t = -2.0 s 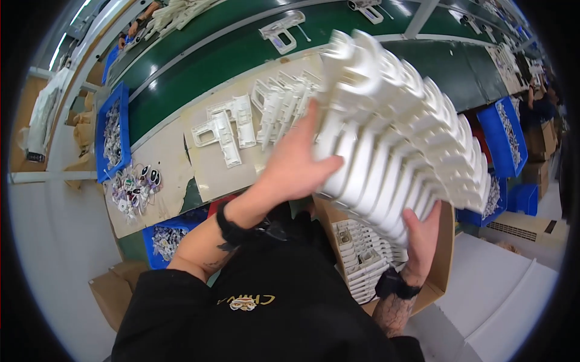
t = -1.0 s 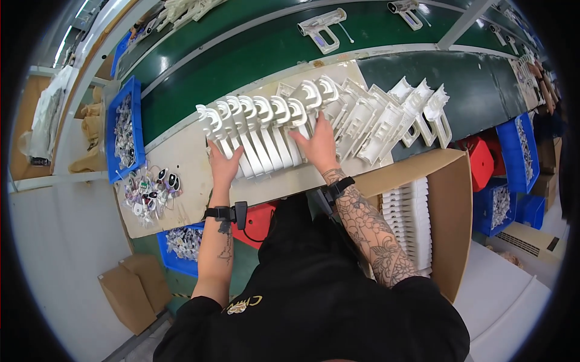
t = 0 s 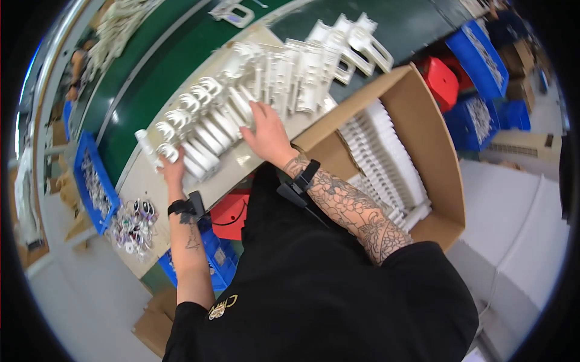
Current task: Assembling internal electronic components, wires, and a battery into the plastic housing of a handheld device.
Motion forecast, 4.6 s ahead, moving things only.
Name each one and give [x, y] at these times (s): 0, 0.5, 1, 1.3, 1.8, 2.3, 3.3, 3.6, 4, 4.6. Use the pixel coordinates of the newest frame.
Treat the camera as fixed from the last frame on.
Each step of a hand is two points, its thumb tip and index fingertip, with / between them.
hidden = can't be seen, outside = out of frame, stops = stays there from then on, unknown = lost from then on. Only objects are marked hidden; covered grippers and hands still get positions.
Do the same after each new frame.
stack of white plastic housing shells: [207, 122] [219, 118] [206, 134] [197, 140] [195, 129] [175, 142] [190, 151] stops
white pistol-shaped housing shell: [156, 154] [161, 179] [172, 200] [170, 208] [165, 196] [171, 201] [172, 206] stops
white pistol-shaped housing shell: hidden hidden hidden [188, 184] [190, 182] [200, 171] [184, 113] [171, 125] [160, 164] [162, 161]
left hand: [183, 148]/[159, 151] [178, 167]/[157, 159] [193, 211]/[174, 217] [194, 216]/[169, 219] [191, 201]/[170, 199] [177, 220]/[168, 216] [171, 225]/[171, 232] [167, 225]/[170, 235] [203, 237]/[205, 234] [220, 232]/[219, 229]
right hand: [243, 129]/[252, 103] [381, 167]/[379, 168] [377, 152]/[375, 150] [267, 180]/[262, 167] [190, 203]/[181, 195] [183, 190]/[181, 185] [179, 167]/[178, 163] [169, 167]/[169, 164] [169, 188]/[166, 186] [285, 213]/[288, 214]

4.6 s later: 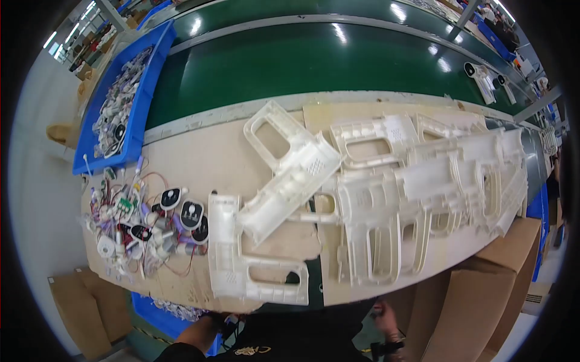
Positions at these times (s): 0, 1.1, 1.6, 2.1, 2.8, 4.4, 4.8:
white pistol-shaped housing shell: [237, 258] [237, 258] [237, 258] [230, 278] [263, 260] [249, 268] [249, 268]
white pistol-shaped housing shell: [295, 172] [295, 172] [295, 172] [302, 146] [299, 174] stops
left hand: [235, 289]/[234, 284] [245, 293]/[242, 287] [238, 325]/[230, 316] [194, 278]/[196, 262] [199, 212]/[183, 191] unknown
right hand: [369, 314]/[369, 315] [363, 312]/[367, 311] [296, 321]/[288, 308] [267, 205]/[278, 196] [301, 272]/[287, 254] [149, 230]/[152, 198] [193, 184]/[190, 137]

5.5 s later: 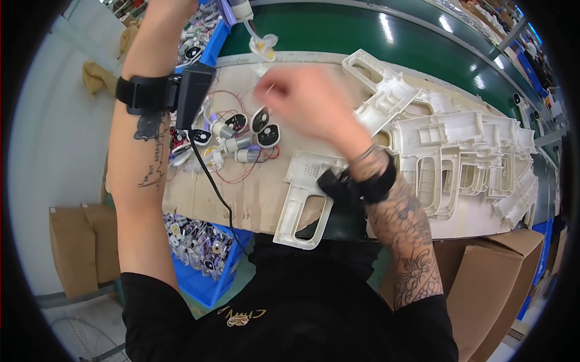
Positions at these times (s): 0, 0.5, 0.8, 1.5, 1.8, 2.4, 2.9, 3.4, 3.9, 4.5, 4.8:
white pistol-shaped housing shell: [308, 181] [308, 181] [308, 181] [308, 181] [308, 181] [308, 181] [319, 178] [319, 177] [319, 183] [307, 194] [304, 195]
wired pump, circuit board and purple battery assembly: [246, 20] outside [341, 28] [294, 144] stops
left hand: outside outside outside [281, 155]/[276, 139] [276, 176]/[273, 156] [281, 170]/[268, 164] [281, 172]/[267, 145] [285, 172]/[274, 143] [272, 191]/[263, 164] [281, 217]/[282, 206] [277, 218]/[290, 195]
right hand: [253, 99]/[263, 92] outside [358, 25]/[348, 27] [334, 198]/[337, 192] [321, 217]/[327, 207] [312, 211]/[312, 196] [312, 210]/[313, 196] [311, 208]/[311, 193] [296, 231]/[286, 216] [310, 193]/[295, 184] [309, 189]/[299, 183]

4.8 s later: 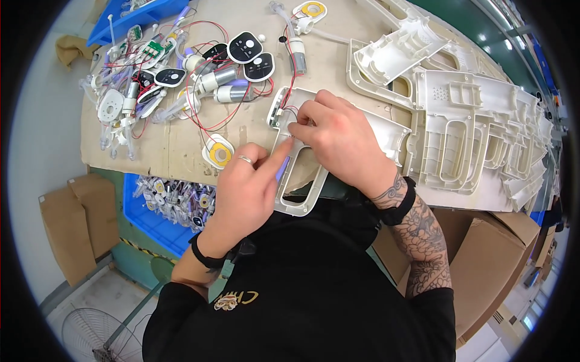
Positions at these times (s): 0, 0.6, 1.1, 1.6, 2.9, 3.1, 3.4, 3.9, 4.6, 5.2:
white pistol-shaped housing shell: [304, 145] [315, 132] [327, 133] stops
wired pump, circuit board and purple battery assembly: [292, 81] [291, 68] [298, 58] [289, 65] [299, 75] [295, 74] [295, 74] [294, 75] [294, 66] [295, 44]
left hand: [270, 173]/[287, 145] [268, 164]/[287, 140] [279, 13]/outside [299, 27]/[316, 0] [310, 142]/[318, 131] [308, 144]/[315, 134] [311, 146]/[318, 135] [315, 159]/[317, 140] [307, 73]/[292, 56] [290, 42]/[284, 18]
right hand: [311, 137]/[297, 129] [314, 28]/[303, 19] [313, 25]/[313, 6] [278, 2]/outside [378, 163]/[376, 147] [379, 150]/[373, 146] [379, 150]/[363, 142] [372, 149]/[359, 145] [362, 69]/[355, 57] outside

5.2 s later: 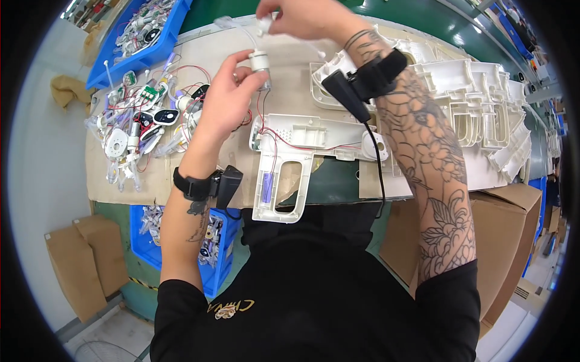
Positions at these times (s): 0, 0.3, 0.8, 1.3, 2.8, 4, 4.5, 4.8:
white pistol-shaped housing shell: [297, 145] [297, 145] [297, 145] [297, 145] [267, 149] stops
wired pump, circuit board and purple battery assembly: [262, 77] [279, 90] [309, 133] [305, 135] [262, 140] [264, 141] stops
left hand: [256, 76]/[250, 56] [269, 101]/[271, 70] [287, 140]/[303, 126] [279, 142]/[294, 127] [330, 145]/[337, 132] [333, 158]/[340, 149] [330, 159]/[338, 151] [330, 162]/[339, 154]
right hand: [268, 31]/[260, 21] [303, 49]/[289, 29] [350, 164]/[354, 150] [342, 164]/[349, 154] [347, 154]/[349, 130] [346, 178]/[355, 139] [348, 180]/[355, 138] [348, 183]/[356, 140]

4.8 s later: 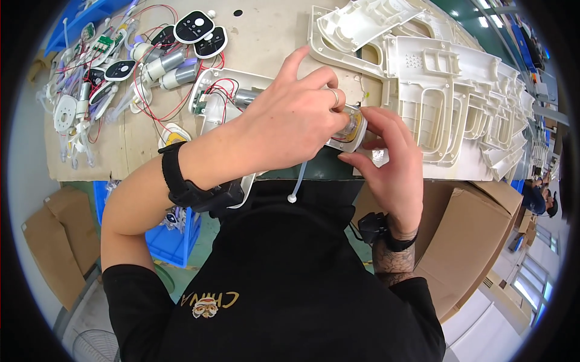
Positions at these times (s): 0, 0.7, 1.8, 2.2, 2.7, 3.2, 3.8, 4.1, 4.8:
white pistol-shaped housing shell: [246, 109] [247, 112] [249, 110] [263, 124] [254, 111] [254, 115] [249, 116] [245, 127] [245, 124]
wired pump, circuit board and purple battery assembly: [246, 98] [247, 101] [248, 101] [328, 115] [255, 98] [258, 102] [253, 101] [214, 100] [213, 101]
left hand: [324, 130]/[338, 122] [329, 127]/[341, 121] [329, 132]/[339, 125] [307, 105]/[337, 96] [195, 115]/[198, 83] [238, 112]/[230, 79] [173, 96]/[175, 81] [197, 107]/[197, 92] [199, 104]/[199, 87]
right hand: [344, 158]/[362, 109] [350, 157]/[364, 112] [348, 157]/[362, 115] [348, 140]/[367, 99] [323, 160]/[333, 120] [323, 154]/[333, 117] [289, 146]/[289, 110] [230, 126]/[234, 100] [228, 120]/[232, 98]

